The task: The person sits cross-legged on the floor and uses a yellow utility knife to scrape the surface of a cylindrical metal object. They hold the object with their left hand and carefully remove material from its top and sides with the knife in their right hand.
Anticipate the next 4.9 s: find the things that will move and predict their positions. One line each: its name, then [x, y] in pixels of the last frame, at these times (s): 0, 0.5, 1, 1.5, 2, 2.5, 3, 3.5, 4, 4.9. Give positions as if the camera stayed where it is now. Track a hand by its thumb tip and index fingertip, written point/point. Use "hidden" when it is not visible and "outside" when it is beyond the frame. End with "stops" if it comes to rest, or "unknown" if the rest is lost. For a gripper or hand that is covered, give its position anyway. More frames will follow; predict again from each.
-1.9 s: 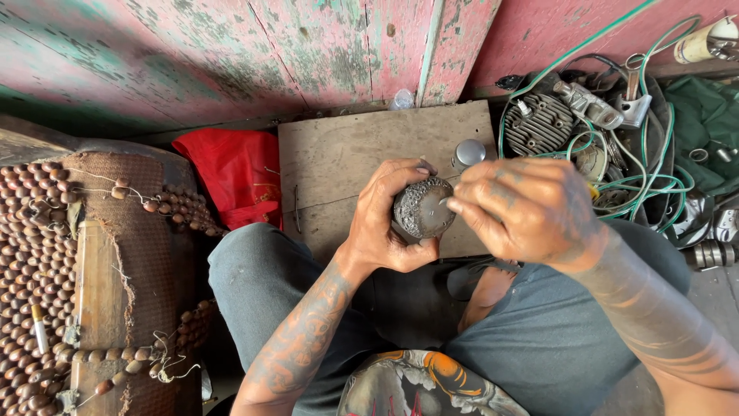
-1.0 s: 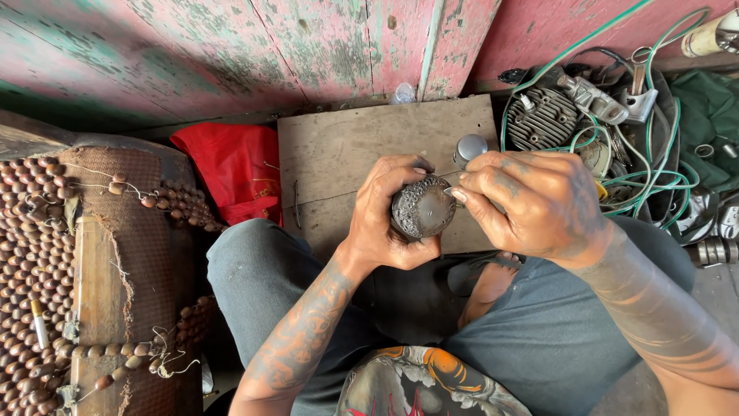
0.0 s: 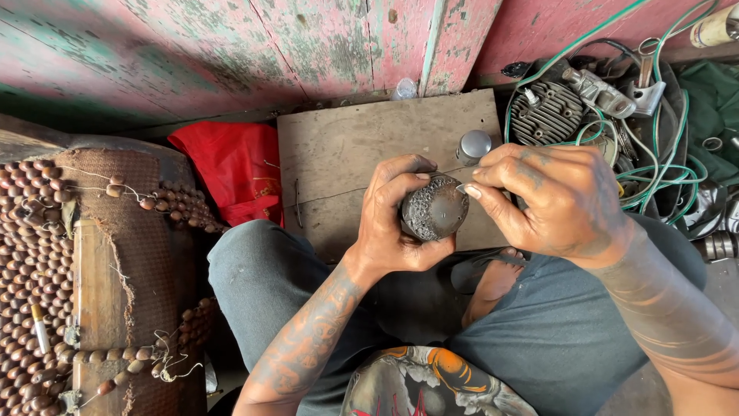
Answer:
cylindrical metal piston: [434, 208] [436, 203] [424, 213] [434, 220] [435, 224] [436, 226] [438, 224] [440, 226] [437, 218] [441, 216]
yellow utility knife: [529, 190] [531, 187] [535, 183] [538, 189] [529, 191] [520, 199] [516, 198] [512, 203] [527, 205] [544, 201]
left hand: [448, 224]/[423, 182] [449, 220]/[425, 176] [439, 227]/[415, 179] [444, 244]/[444, 182] [443, 251]/[445, 186] [441, 257]/[446, 189] [439, 258]/[448, 189] [441, 260]/[445, 191] [439, 252]/[440, 181] [439, 248]/[448, 179]
right hand: [472, 186]/[484, 179] [469, 184]/[483, 181] [497, 178]/[495, 161] [483, 194]/[477, 192] [480, 194]/[478, 200] [481, 203]/[481, 208] [482, 202]/[481, 208] [483, 212]/[480, 213] [483, 211]/[485, 215] [476, 196]/[489, 206]

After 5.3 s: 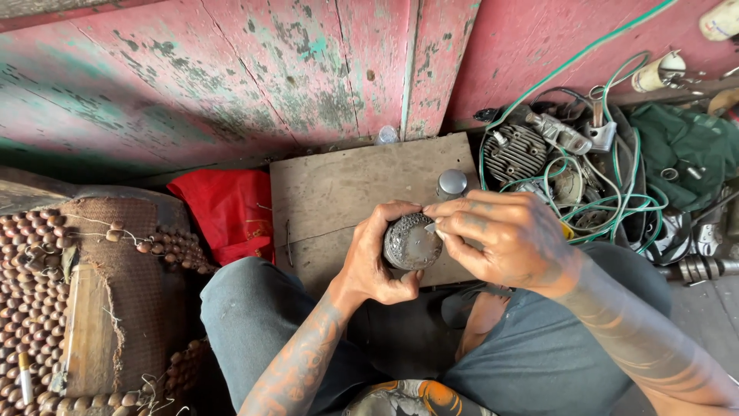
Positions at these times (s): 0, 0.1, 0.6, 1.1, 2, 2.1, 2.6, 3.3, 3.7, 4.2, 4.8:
yellow utility knife: [497, 228] [495, 232] [493, 228] [499, 229] [501, 228] [497, 227] [496, 229] [485, 226] [481, 233] [477, 240] [485, 228]
right hand: [443, 222]/[446, 239] [436, 230]/[444, 243] [439, 217]/[444, 234] [444, 228]/[452, 243] [446, 223]/[447, 236] [444, 227]/[444, 239] [444, 229]/[445, 240] [447, 220]/[446, 224] [448, 244]/[441, 240] [449, 238]/[443, 238] [444, 223]/[444, 226]

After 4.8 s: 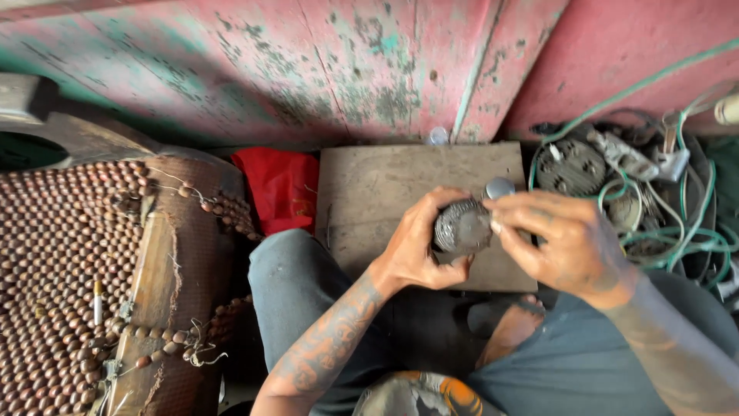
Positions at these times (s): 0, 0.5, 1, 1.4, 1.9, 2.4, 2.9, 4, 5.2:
cylindrical metal piston: [462, 229] [458, 234] [456, 222] [454, 218] [457, 218] [458, 217] [435, 191] [418, 187] [408, 174]
yellow utility knife: [538, 231] [545, 231] [526, 226] [523, 226] [522, 225] [542, 226] [548, 217] [519, 226] [536, 242]
left hand: [464, 254]/[467, 195] [467, 261]/[460, 199] [465, 252]/[453, 192] [463, 248]/[451, 188] [467, 247]/[456, 189] [470, 249]/[459, 189] [457, 219]/[424, 161] [395, 183]/[420, 144] [391, 172]/[390, 150]
right hand: [496, 221]/[495, 224] [504, 224]/[506, 225] [496, 227]/[498, 231] [492, 230]/[494, 232] [493, 229]/[494, 231] [499, 218]/[497, 228] [535, 193]/[533, 164] [522, 208]/[505, 174] [520, 207]/[501, 190]

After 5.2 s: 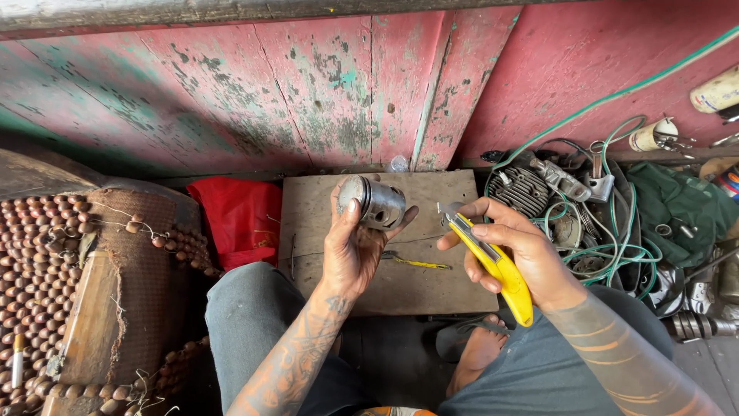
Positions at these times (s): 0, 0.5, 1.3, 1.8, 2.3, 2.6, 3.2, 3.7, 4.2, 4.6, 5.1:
cylindrical metal piston: [372, 203] [372, 205] [388, 223] [393, 229] stops
yellow utility knife: [492, 263] [511, 240] [464, 266] stops
left hand: [355, 202]/[354, 180] [373, 221]/[359, 170] [412, 256]/[379, 197] [413, 253]/[386, 205] [411, 255]/[389, 209] [412, 253]/[388, 207] [411, 252]/[389, 207] [411, 251]/[386, 208] [413, 247]/[388, 210] [412, 250]/[390, 207] [410, 244]/[387, 205]
right hand: [476, 231]/[458, 216] [525, 237]/[510, 207] [445, 275]/[429, 252] [444, 279]/[428, 254] [447, 284]/[428, 257] [446, 281]/[428, 259] [447, 281]/[427, 254] [446, 278]/[428, 254] [444, 272]/[427, 250] stops

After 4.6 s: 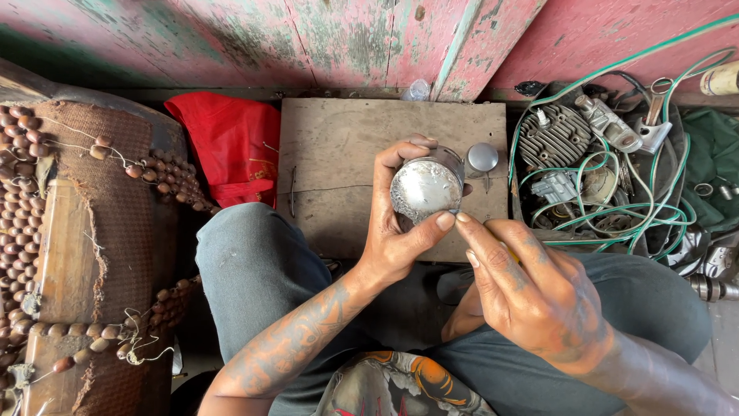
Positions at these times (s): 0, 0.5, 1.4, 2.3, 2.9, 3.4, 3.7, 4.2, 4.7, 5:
cylindrical metal piston: [427, 188] [425, 188] [466, 189] [460, 214] [459, 219] [460, 223] [461, 225] [459, 215] stops
yellow utility knife: [508, 251] [508, 247] [532, 243] [539, 238] [535, 248] [533, 251] [531, 251] [535, 233] [532, 242] [534, 233]
left hand: [448, 218]/[424, 158] [447, 211]/[420, 155] [456, 217]/[470, 151] [478, 253]/[470, 181] [474, 256]/[466, 190] [474, 266]/[462, 191] [476, 263]/[466, 194] [464, 240]/[464, 183] [468, 235]/[468, 185] [468, 221]/[469, 184]
right hand: [481, 250]/[463, 221] [479, 245]/[464, 215] [527, 219]/[516, 210] [501, 228]/[508, 219] [494, 236]/[501, 234] [495, 238]/[509, 237] [497, 240]/[504, 238] [497, 225]/[502, 222] [497, 228]/[508, 231] [499, 222]/[511, 216]

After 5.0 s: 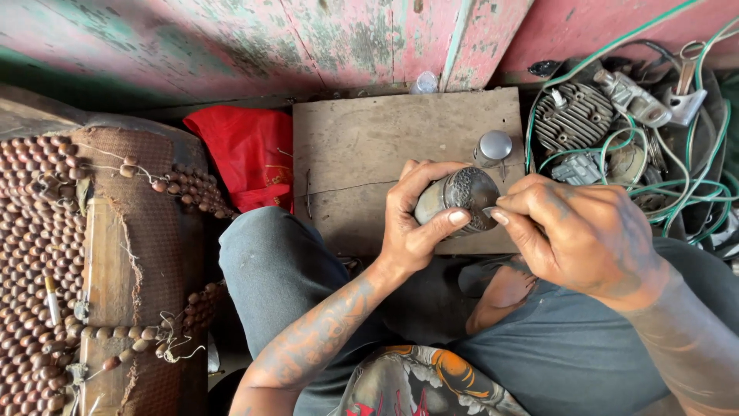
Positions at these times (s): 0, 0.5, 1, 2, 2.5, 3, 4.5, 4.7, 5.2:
cylindrical metal piston: [457, 202] [447, 203] [455, 214] [452, 220] [443, 205] [430, 203] [451, 220] [451, 224] [453, 241]
yellow utility knife: [538, 220] [533, 222] [543, 224] [540, 224] [533, 234] [524, 234] [538, 212] [537, 219] [541, 247]
left hand: [467, 211]/[469, 174] [465, 222]/[455, 170] [483, 245]/[465, 175] [472, 256]/[462, 178] [457, 239]/[450, 165] [415, 214]/[432, 161] [446, 249]/[464, 183] [447, 259]/[467, 186] [435, 280]/[473, 203]
right hand: [501, 210]/[514, 204] [492, 218]/[499, 207] [497, 213]/[501, 219] [499, 210]/[504, 218] [490, 221]/[494, 229] [487, 217]/[496, 212] [501, 206]/[505, 207] [502, 211]/[507, 214] [498, 231]/[503, 241]

